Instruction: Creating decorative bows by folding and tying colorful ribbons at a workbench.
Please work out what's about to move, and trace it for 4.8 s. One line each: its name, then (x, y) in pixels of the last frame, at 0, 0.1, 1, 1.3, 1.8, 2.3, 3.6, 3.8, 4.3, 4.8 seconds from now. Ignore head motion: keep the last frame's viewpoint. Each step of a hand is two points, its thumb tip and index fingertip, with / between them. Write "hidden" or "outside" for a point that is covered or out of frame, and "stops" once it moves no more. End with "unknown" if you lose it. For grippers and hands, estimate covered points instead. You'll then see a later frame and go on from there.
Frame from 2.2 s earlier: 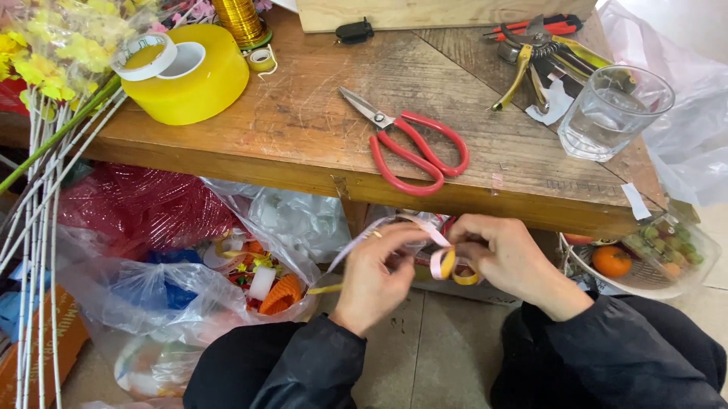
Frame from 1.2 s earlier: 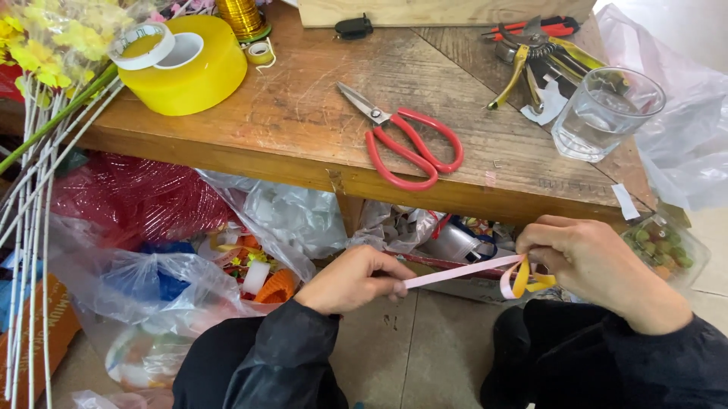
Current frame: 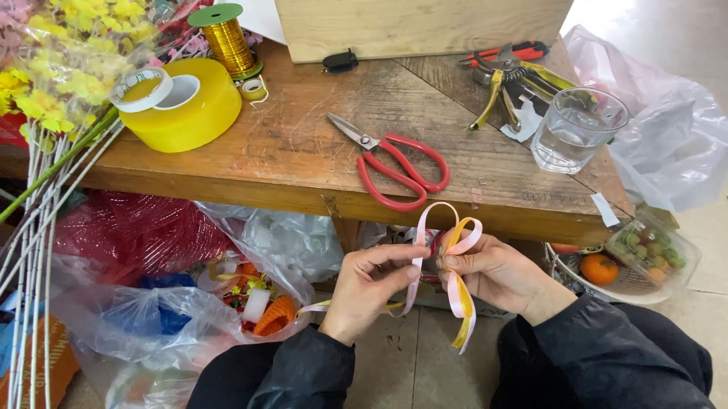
pink and yellow ribbon bow: (453, 261) (450, 260) (437, 261) (436, 261) (448, 257) (479, 247) (521, 265) (521, 265) (546, 283) (460, 279)
left hand: (419, 270)/(427, 252) (420, 271)/(423, 245) (426, 272)/(426, 239) (425, 272)/(429, 240) (413, 266)/(405, 227) (391, 290)/(415, 282) (381, 303)/(390, 293) (385, 300)/(388, 292) (353, 277)/(351, 276) (412, 254)/(413, 244)
right hand: (446, 262)/(444, 260) (442, 262)/(442, 256) (430, 260)/(425, 250) (430, 258)/(426, 249) (437, 249)/(440, 238) (475, 245)/(481, 240) (516, 267)/(525, 257) (518, 271)/(528, 263) (541, 271)/(546, 260) (449, 273)/(449, 263)

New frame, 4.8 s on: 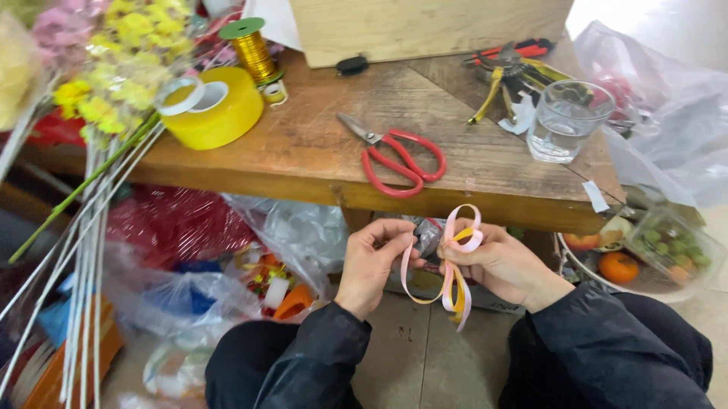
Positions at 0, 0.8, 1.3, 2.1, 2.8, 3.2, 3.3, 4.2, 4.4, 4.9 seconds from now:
pink and yellow ribbon bow: (453, 259) (441, 260) (436, 257) (435, 254) (445, 273) (480, 281) (493, 282) (488, 261) (461, 265) (439, 251)
left hand: (410, 236)/(411, 228) (412, 259)/(413, 241) (415, 262)/(418, 238) (421, 262)/(422, 231) (402, 248)/(406, 237) (414, 268)/(424, 272) (419, 272)/(429, 272) (419, 271)/(421, 266) (415, 267)/(425, 252) (413, 259)/(416, 234)
right hand: (443, 253)/(443, 245) (431, 248)/(429, 241) (426, 254)/(422, 245) (424, 250)/(421, 249) (454, 253)/(446, 264) (498, 259)/(479, 262) (521, 258)/(495, 262) (495, 265)/(499, 256) (458, 267)/(456, 262) (429, 249)/(427, 242)

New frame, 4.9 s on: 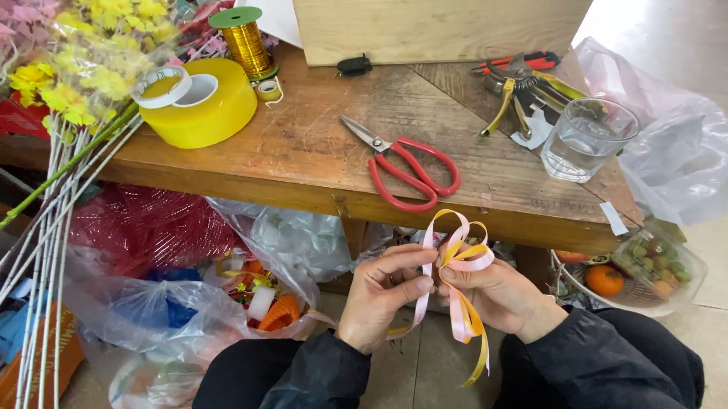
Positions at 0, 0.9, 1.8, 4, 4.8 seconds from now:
pink and yellow ribbon bow: (457, 275) (453, 275) (455, 280) hidden (467, 317)
left hand: (431, 284)/(434, 256) (439, 287)/(438, 252) (437, 287)/(445, 248) (407, 202)/(396, 191) (381, 306)/(387, 294)
right hand: (444, 271)/(441, 263) (443, 271)/(430, 259) (441, 272)/(438, 265) (547, 217)/(548, 210) (447, 312)/(447, 304)

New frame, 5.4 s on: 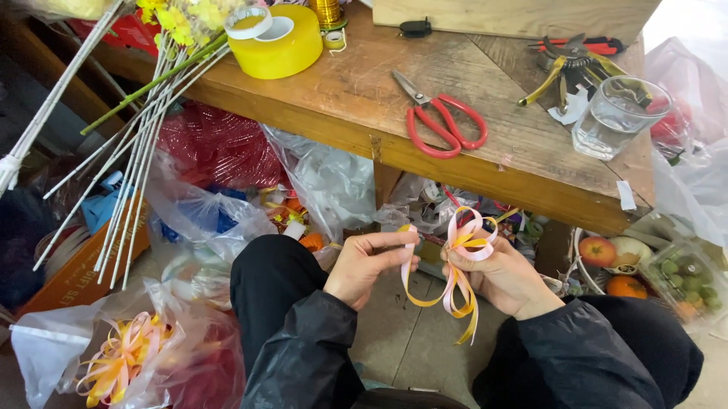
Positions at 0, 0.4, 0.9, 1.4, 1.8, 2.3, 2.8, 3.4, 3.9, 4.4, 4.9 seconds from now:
pink and yellow ribbon bow: (460, 261) (451, 265) (451, 261) (443, 253) (441, 256) (438, 250) (439, 241) (442, 233) (357, 224) (291, 204) (272, 206)
red-handled scissors: (437, 114) (437, 114) (437, 114) (437, 114) (437, 114) (437, 114) (437, 114) (437, 114) (437, 114) (431, 120) (414, 319)
left hand: (414, 253)/(415, 232) (426, 266)/(427, 238) (435, 272)/(434, 238) (430, 254)/(422, 234) (449, 264)/(430, 248) (450, 258)/(435, 252) (447, 271)/(427, 254) (432, 255)/(428, 249) (355, 228)/(350, 225) (290, 203)/(284, 200) (273, 202)/(264, 204)
right hand: (444, 255)/(443, 240) (438, 254)/(432, 245) (435, 253)/(428, 245) (433, 251)/(436, 228) (433, 253)/(438, 229) (434, 248)/(441, 226) (429, 250)/(441, 228) (429, 246)/(442, 229) (459, 223)/(461, 210) (434, 146)/(456, 142) (434, 304)/(384, 334)

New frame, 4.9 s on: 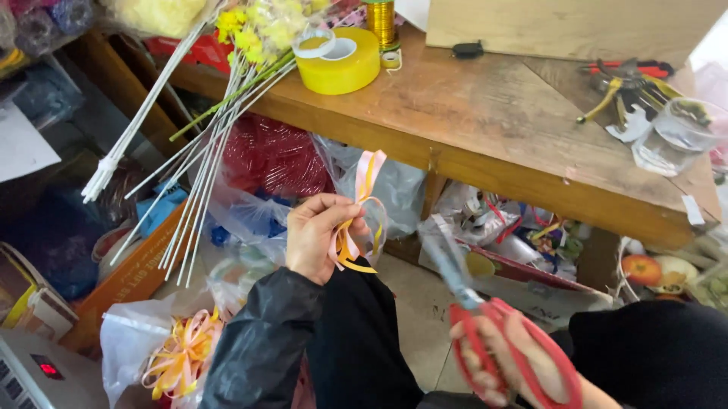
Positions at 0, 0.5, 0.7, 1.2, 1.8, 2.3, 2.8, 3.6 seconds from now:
pink and yellow ribbon bow: (357, 210) (362, 221) (368, 223) (379, 234) (375, 237) (358, 227) (363, 236) (380, 255)
red-handled scissors: (489, 323) (435, 320) (433, 315) (430, 297) (428, 295) (454, 333) (429, 323) (433, 309)
left hand: (358, 206)/(350, 208) (362, 217)/(353, 221) (368, 222)/(359, 226) (376, 233)/(371, 235) (372, 238)/(368, 240) (354, 229)/(347, 231) (360, 238)/(353, 237) (374, 265)/(368, 260)
right hand: (508, 309)/(454, 337) (450, 292)/(397, 335) (446, 287)/(395, 328) (446, 257)/(390, 308) (443, 250)/(395, 306) (470, 282)/(413, 359) (438, 274)/(397, 353) (447, 258)/(393, 331)

